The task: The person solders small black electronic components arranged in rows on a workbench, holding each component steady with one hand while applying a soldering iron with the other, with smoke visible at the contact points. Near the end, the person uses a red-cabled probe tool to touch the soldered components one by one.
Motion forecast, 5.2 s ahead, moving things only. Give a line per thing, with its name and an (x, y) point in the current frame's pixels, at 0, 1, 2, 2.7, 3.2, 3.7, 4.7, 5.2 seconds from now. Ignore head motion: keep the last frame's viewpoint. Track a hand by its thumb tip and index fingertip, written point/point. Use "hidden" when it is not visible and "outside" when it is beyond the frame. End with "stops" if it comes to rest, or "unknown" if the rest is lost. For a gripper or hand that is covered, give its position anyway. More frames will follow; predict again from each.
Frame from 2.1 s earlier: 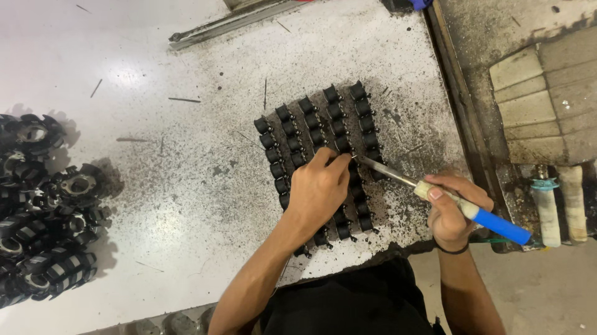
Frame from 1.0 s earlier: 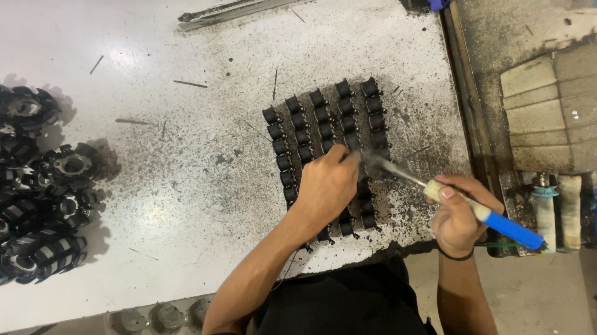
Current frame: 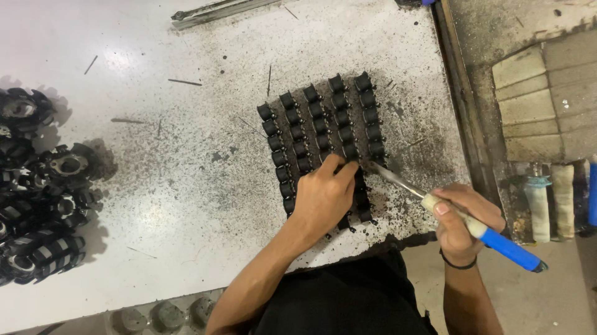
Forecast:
soldering iron with blue and cream handle: (454, 215) (461, 207) (461, 223) (465, 222) (472, 228) (464, 226) (471, 242) (465, 259)
left hand: (351, 177)/(355, 166) (352, 174)/(358, 165) (356, 192)/(361, 181) (356, 195)/(361, 182) (355, 195)/(361, 180) (353, 191)/(359, 180) (355, 212)/(362, 196) (359, 212)/(363, 198)
right hand: (444, 205)/(441, 193) (454, 197)/(446, 189) (452, 213)/(446, 205) (456, 212)/(445, 204) (466, 218)/(457, 209) (456, 215)/(448, 206) (465, 234)/(456, 224) (458, 245)/(453, 232)

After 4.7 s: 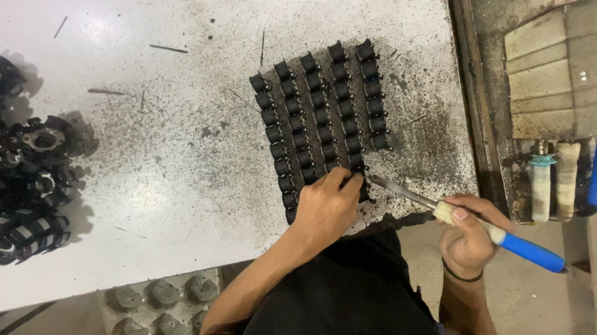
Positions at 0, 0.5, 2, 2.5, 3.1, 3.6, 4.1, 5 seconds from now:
soldering iron with blue and cream handle: (468, 221) (462, 238) (473, 243) (468, 250) (477, 244) (515, 230) (474, 94) (450, 91)
left hand: (353, 191)/(360, 175) (357, 191)/(361, 177) (357, 210)/(363, 193) (360, 210)/(365, 194) (352, 213)/(360, 197) (340, 212)/(354, 193) outside (350, 55)/(354, 50)
right hand: (463, 213)/(454, 203) (455, 224)/(450, 211) (466, 234)/(458, 221) (464, 237)/(459, 226) (472, 234)/(464, 222) (523, 225)/(515, 215) (469, 82)/(465, 72) (441, 81)/(440, 70)

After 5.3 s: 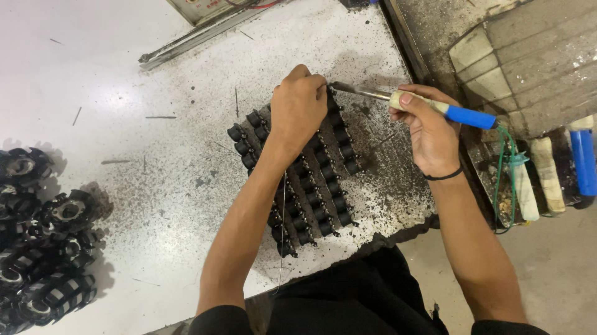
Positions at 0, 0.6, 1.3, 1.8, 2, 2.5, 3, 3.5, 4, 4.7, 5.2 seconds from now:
soldering iron with blue and cream handle: (416, 104) (420, 102) (414, 104) (429, 111) (428, 112) (427, 113) (432, 112) (427, 112) (436, 134) (434, 133) (439, 133)
thin solder wire: (285, 195) (287, 193) (286, 195) (287, 205) (291, 207) (292, 205) (293, 206) (290, 206) (293, 220) (295, 220) (299, 221)
left hand: (322, 87)/(323, 85) (321, 87)/(323, 85) (324, 85)/(323, 84) (320, 94)/(324, 87) (326, 105)/(329, 99) (329, 101)/(330, 101) (327, 104)/(332, 98) (329, 98)/(328, 96) (330, 121)/(334, 115) (336, 122)/(338, 116) (335, 120)/(336, 120)
right hand: (407, 97)/(402, 88) (408, 94)/(406, 87) (405, 96)/(401, 88) (419, 100)/(415, 95) (418, 102)/(413, 97) (416, 106)/(412, 100) (423, 102)/(418, 97) (419, 104)/(413, 98) (427, 126)/(420, 119) (425, 123)/(418, 118) (431, 124)/(424, 117)

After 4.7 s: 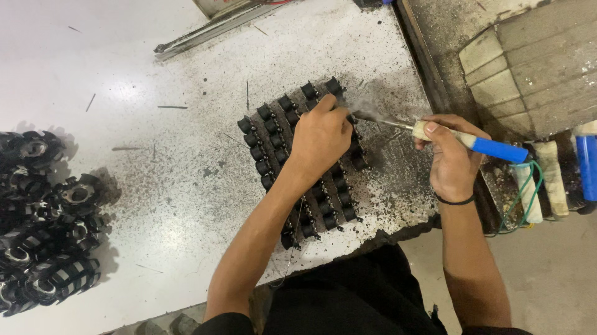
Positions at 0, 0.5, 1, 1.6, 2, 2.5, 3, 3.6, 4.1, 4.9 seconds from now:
soldering iron with blue and cream handle: (441, 135) (446, 135) (445, 134) (444, 158) (445, 158) (445, 159) (447, 155) (450, 174) stops
thin solder wire: (299, 216) (303, 217) (302, 213) (296, 237) (296, 240) (296, 242) (295, 247) (296, 252) stops
left hand: (344, 120)/(346, 115) (343, 118)/(344, 119) (346, 112)/(344, 111) (345, 134)/(348, 129) (354, 139)/(354, 130) (346, 133)/(349, 130) (349, 127)/(348, 126) (350, 152)/(355, 142) (353, 150)/(354, 147) (350, 147)/(353, 142)
right hand: (433, 125)/(426, 119) (439, 126)/(432, 118) (436, 125)/(430, 119) (435, 149)/(431, 140) (435, 148)/(430, 141) (438, 150)/(432, 141) (439, 146)/(434, 140) (443, 165)/(437, 157) stops

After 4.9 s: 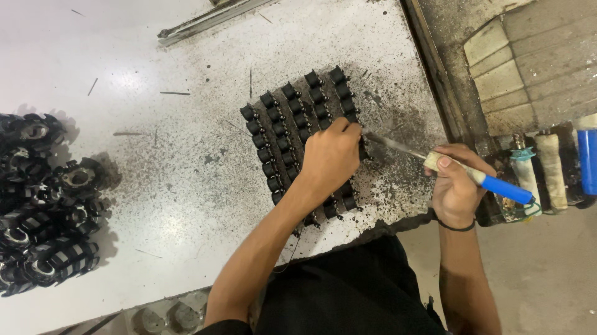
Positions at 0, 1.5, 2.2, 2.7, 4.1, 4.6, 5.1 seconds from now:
soldering iron with blue and cream handle: (453, 167) (460, 188) (457, 187) (492, 197) hidden hidden outside
left hand: (352, 140)/(355, 135) (359, 159)/(361, 153) (355, 156)/(357, 154) (352, 156)/(350, 152) unknown
right hand: (445, 162)/(441, 152) (455, 181)/(451, 170) (450, 180)/(443, 173) (491, 190)/(483, 182) outside outside unknown

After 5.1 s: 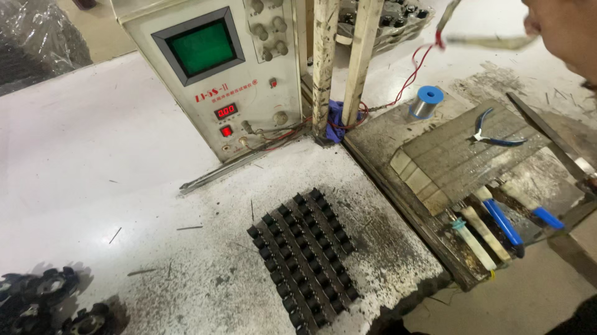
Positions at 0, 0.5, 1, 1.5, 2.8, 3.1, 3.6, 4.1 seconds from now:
cream test probe with red cable: (490, 42) (519, 116) (543, 179) (403, 235) (377, 225) (378, 215) (371, 213) (361, 204)
left hand: (313, 318)/(314, 323) outside outside outside outside outside stops
right hand: outside (493, 266)/(465, 248) (546, 178)/(544, 169) (405, 240)/(395, 227) (365, 227)/(364, 225) (369, 217)/(368, 215) (360, 214)/(362, 213) (349, 205)/(349, 204)

